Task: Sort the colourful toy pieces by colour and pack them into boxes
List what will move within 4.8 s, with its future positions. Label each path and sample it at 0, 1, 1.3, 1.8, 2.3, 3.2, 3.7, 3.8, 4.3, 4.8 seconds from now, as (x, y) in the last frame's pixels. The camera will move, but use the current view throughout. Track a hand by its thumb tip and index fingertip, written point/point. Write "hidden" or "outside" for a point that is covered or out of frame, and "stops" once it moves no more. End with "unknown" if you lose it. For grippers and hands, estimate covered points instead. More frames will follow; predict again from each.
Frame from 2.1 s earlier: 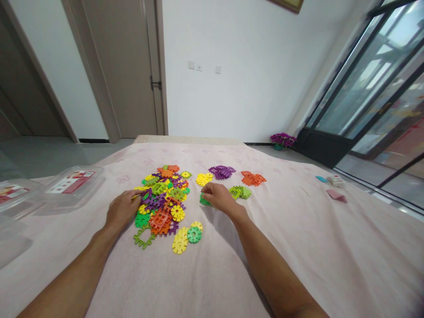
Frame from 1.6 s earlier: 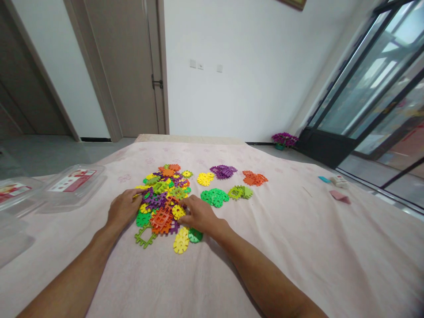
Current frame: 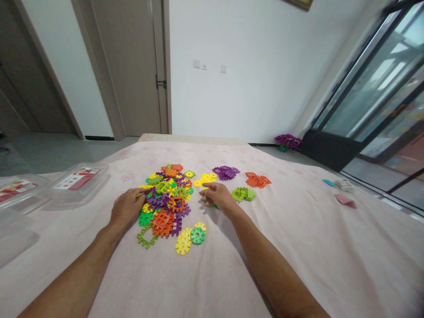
green snowflake disc: (197, 236) (189, 218) stops
yellow snowflake disc: (200, 228) (198, 222) (199, 209) (207, 190) (207, 190) (207, 190) hidden hidden hidden hidden
yellow snowflake disc: (185, 236) (185, 236) (185, 236) (181, 237) (191, 214) hidden hidden hidden hidden hidden
yellow snowflake disc: (182, 246) (182, 246) (182, 246) (182, 246) (182, 246) (174, 259) (185, 213) (188, 204) (209, 181) (204, 177)
right hand: (201, 193)/(202, 186) (197, 221)/(196, 218) (197, 210)/(197, 208) (183, 247)/(183, 230) (191, 222)/(193, 215) (177, 251)/(172, 242) (187, 217)/(189, 211) (191, 208)/(193, 203) (209, 191)/(212, 182) (204, 188)/(208, 179)

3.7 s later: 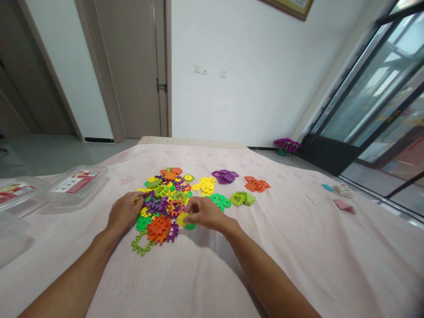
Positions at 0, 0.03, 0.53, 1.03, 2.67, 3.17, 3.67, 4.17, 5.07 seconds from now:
yellow snowflake disc: (184, 219) (187, 209) (208, 185) (203, 181) hidden hidden hidden hidden hidden
orange square frame piece: (174, 208) (174, 208) (174, 208) (174, 208) (250, 180) (252, 180) (252, 180) (252, 180) hidden
lime green toy piece: hidden hidden (179, 198) (179, 198) (179, 198) (179, 198) (178, 197) (193, 193) (238, 202)
right hand: (186, 222)/(188, 215) (189, 212)/(192, 207) (208, 195)/(211, 185) (203, 191)/(207, 183) (253, 180)/(254, 177) (208, 186)/(205, 184) (182, 204)/(174, 191) (197, 190)/(194, 187) (238, 201)/(234, 199)

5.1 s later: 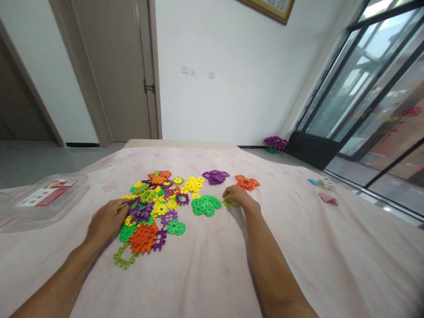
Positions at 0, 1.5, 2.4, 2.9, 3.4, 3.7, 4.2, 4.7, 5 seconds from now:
purple square frame piece: (182, 200) (211, 181) (211, 188) stops
green snowflake disc: hidden (177, 198) (176, 199) (178, 197) (205, 203) hidden hidden hidden hidden
right hand: (228, 201)/(224, 199) (211, 180)/(211, 176) (179, 202)/(179, 203) (181, 198)/(179, 198) (207, 196)/(203, 199) (187, 199)/(182, 198) (175, 202)/(175, 205) (177, 193)/(173, 184) (173, 197)/(171, 194)

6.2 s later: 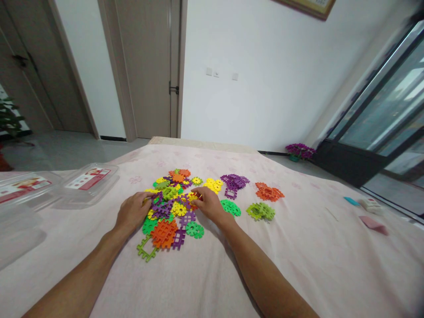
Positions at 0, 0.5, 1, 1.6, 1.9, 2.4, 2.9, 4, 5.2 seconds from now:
orange square toy piece: (193, 204) (183, 214) (183, 214) (183, 214) (183, 213) (189, 203) hidden (263, 185) (263, 185)
yellow snowflake disc: (193, 197) (204, 190) (204, 190) hidden hidden hidden hidden hidden hidden
yellow snowflake disc: (181, 210) (183, 213) (184, 212) (206, 187) (207, 188) hidden hidden hidden hidden
left hand: (150, 198)/(155, 195) (150, 198)/(155, 195) (151, 198)/(156, 195) (150, 198)/(156, 195) (151, 199)/(155, 195) (150, 199)/(154, 196) (151, 198)/(155, 196) (197, 210)/(199, 201) (187, 191)/(189, 187)
right hand: (194, 201)/(191, 193) (185, 213)/(185, 206) (185, 216)/(187, 208) (211, 190)/(208, 183) (189, 207)/(190, 202) (192, 206)/(190, 201) unknown

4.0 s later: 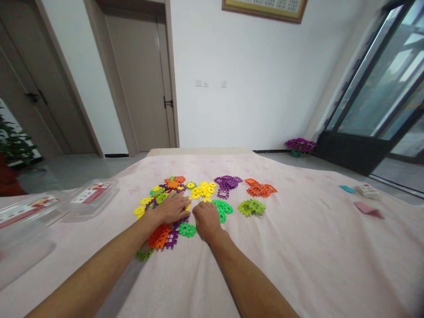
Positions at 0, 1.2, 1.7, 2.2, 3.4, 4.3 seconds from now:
heap of mixed colourful toy pieces: (161, 215) (160, 218) (160, 219) (159, 226) (154, 232) (154, 232)
green snowflake disc: (183, 228) (183, 228) (183, 228) (183, 228) (175, 232) (213, 209)
left hand: (189, 212)/(192, 203) (181, 196)/(184, 192) (182, 183)/(181, 178) (174, 192)/(174, 191) (131, 203)/(136, 202) (132, 203)/(137, 202)
right hand: (195, 212)/(194, 214) (196, 213)/(194, 214) (196, 214)/(194, 214) (191, 213)/(191, 214) (175, 237)/(176, 220) (213, 201)/(212, 201)

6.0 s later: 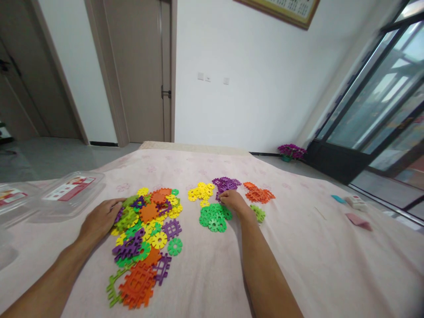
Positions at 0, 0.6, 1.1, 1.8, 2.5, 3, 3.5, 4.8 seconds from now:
heap of mixed colourful toy pieces: (144, 237) (144, 237) (144, 237) (144, 237) (144, 237) (144, 237) (146, 223) (148, 219)
purple square grid piece: (172, 229) (172, 229) (172, 229) (170, 225) (208, 186) (220, 182) hidden hidden
orange square grid piece: (138, 283) (138, 283) (138, 283) (138, 283) (138, 283) (138, 283) hidden (203, 184)
right hand: (224, 201)/(220, 203) (225, 194)/(223, 188) (219, 199)/(216, 200) (169, 240)/(171, 222) (210, 189)/(212, 190) (154, 233)/(150, 223) (137, 271)/(131, 253) (203, 182)/(206, 187)

